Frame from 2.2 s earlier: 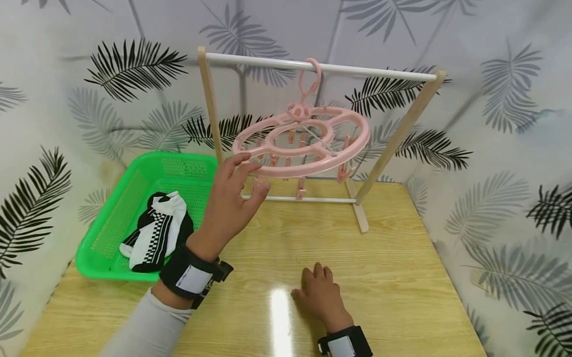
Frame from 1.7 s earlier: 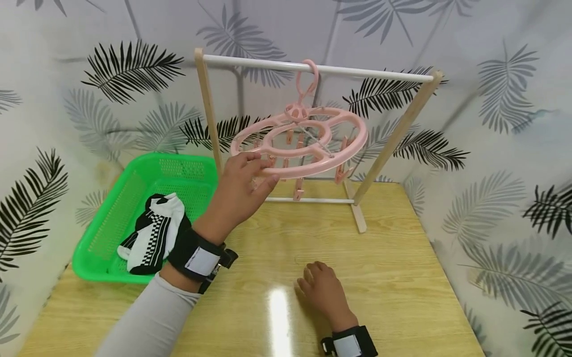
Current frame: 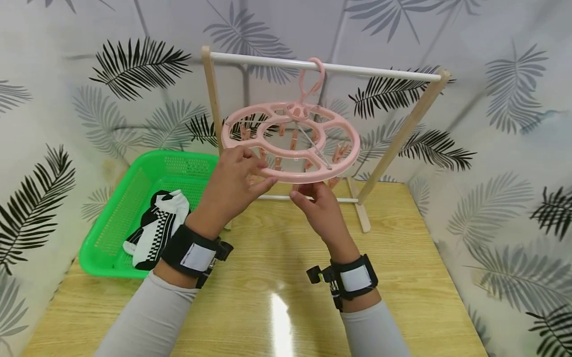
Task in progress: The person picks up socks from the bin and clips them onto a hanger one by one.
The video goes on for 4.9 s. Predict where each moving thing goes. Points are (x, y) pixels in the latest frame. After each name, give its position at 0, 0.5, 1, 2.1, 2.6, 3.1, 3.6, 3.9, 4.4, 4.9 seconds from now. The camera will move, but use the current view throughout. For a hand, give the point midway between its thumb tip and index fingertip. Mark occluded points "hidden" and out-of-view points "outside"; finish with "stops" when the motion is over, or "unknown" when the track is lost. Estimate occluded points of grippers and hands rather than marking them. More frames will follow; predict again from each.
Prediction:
black and white checkered sock: (156, 236) (156, 236) (156, 236) (156, 236) (166, 237) (167, 239) (170, 237) (172, 235) (179, 227) (203, 221)
left hand: (274, 177) (273, 177) (272, 176) (194, 191) (176, 206) (176, 211) (175, 213) (178, 208) (192, 195) (211, 193)

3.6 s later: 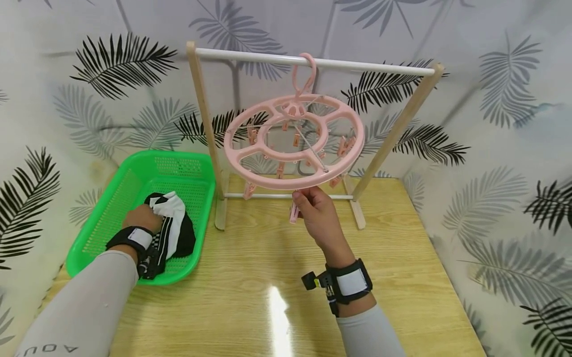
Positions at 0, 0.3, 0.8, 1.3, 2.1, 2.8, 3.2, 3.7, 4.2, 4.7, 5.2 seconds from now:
black and white checkered sock: (158, 241) (159, 239) (165, 231) (186, 226) (265, 247) (288, 245) (286, 240) (282, 243) (283, 241) (281, 240) (280, 227)
left hand: (167, 215) (169, 210) (182, 196) (201, 194) (261, 221) (282, 218) (282, 216) (265, 200) (277, 183) (276, 180) (273, 179)
right hand: (295, 193) (294, 192) (294, 193) (293, 194) (294, 196) (291, 198) (288, 198) (284, 198) (283, 199) (282, 200) (285, 195)

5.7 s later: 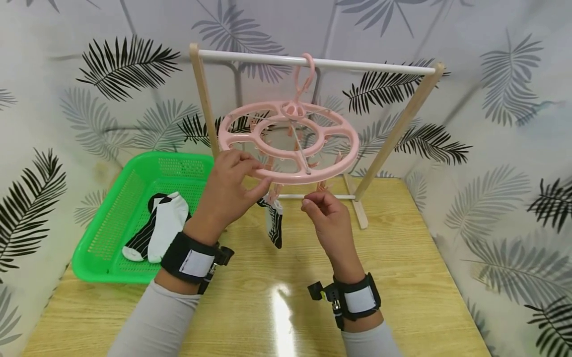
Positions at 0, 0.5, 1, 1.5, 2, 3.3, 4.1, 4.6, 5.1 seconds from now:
pink round clip hanger: (289, 138) (291, 140) (290, 142) (291, 143) (289, 141) (294, 141) (303, 140) (295, 141) (302, 140)
plain white sock: (167, 228) (167, 228) (167, 228) (167, 228) (167, 228) (174, 227) (175, 224) (175, 222) (186, 213)
left hand: (269, 176) (263, 175) (255, 174) (252, 172) (253, 173) (184, 194) (173, 201) (186, 197) (194, 194)
right hand: (304, 198) (331, 188) (316, 184) (307, 190) (309, 196) stops

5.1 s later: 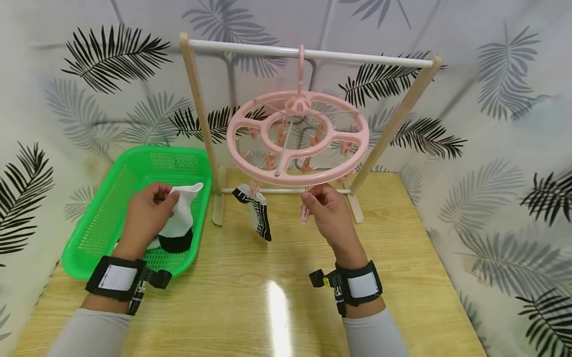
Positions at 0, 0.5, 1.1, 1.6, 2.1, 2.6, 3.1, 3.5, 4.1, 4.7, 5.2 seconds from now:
plain white sock: (179, 210) (231, 228) (281, 240) (286, 243) (287, 240) (283, 237) (280, 238) (280, 238) (285, 226) (263, 213) (263, 213)
left hand: (187, 190) (232, 216) (282, 223) (286, 219) (286, 216) (279, 211) (277, 179) (283, 180) (282, 177) (273, 179) (269, 180)
right hand: (304, 194) (302, 196) (301, 197) (299, 197) (298, 198) (295, 200) (294, 200) (294, 199) (295, 196) (302, 204) (332, 196)

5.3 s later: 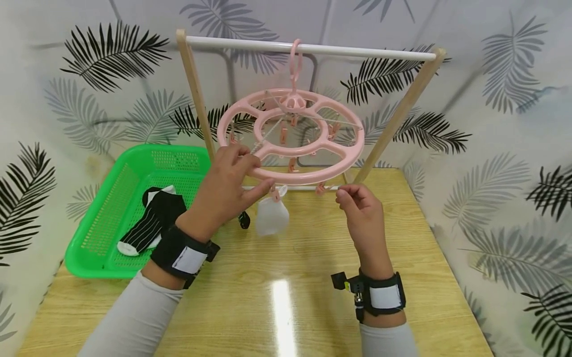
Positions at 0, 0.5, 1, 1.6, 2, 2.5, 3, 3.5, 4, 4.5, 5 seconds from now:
plain black sock: (170, 212) (170, 212) (170, 212) (170, 212) (170, 212) (170, 212) (170, 212) (176, 223) (182, 220) (180, 219) (187, 206)
left hand: (268, 177) (265, 176) (260, 175) (260, 175) (260, 171) (244, 173) (194, 181) (172, 194) (169, 196) (179, 196) (177, 182)
right hand: (335, 190) (317, 183) (312, 188) (313, 195) stops

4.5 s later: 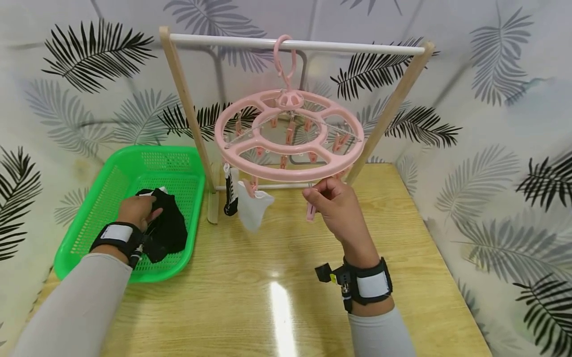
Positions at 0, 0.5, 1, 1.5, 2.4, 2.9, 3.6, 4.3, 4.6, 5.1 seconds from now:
plain black sock: (167, 222) (169, 210) (180, 215) (227, 234) (293, 242) (297, 238) (293, 233) (293, 234) (292, 230) (291, 223)
left hand: (171, 197) (168, 183) (185, 197) (226, 212) (288, 218) (291, 213) (274, 200) (281, 175) (279, 175) (277, 177)
right hand: (307, 192) (306, 192) (305, 192) (306, 191) (298, 195) (299, 196) (297, 196) (295, 199) (294, 197) (293, 194)

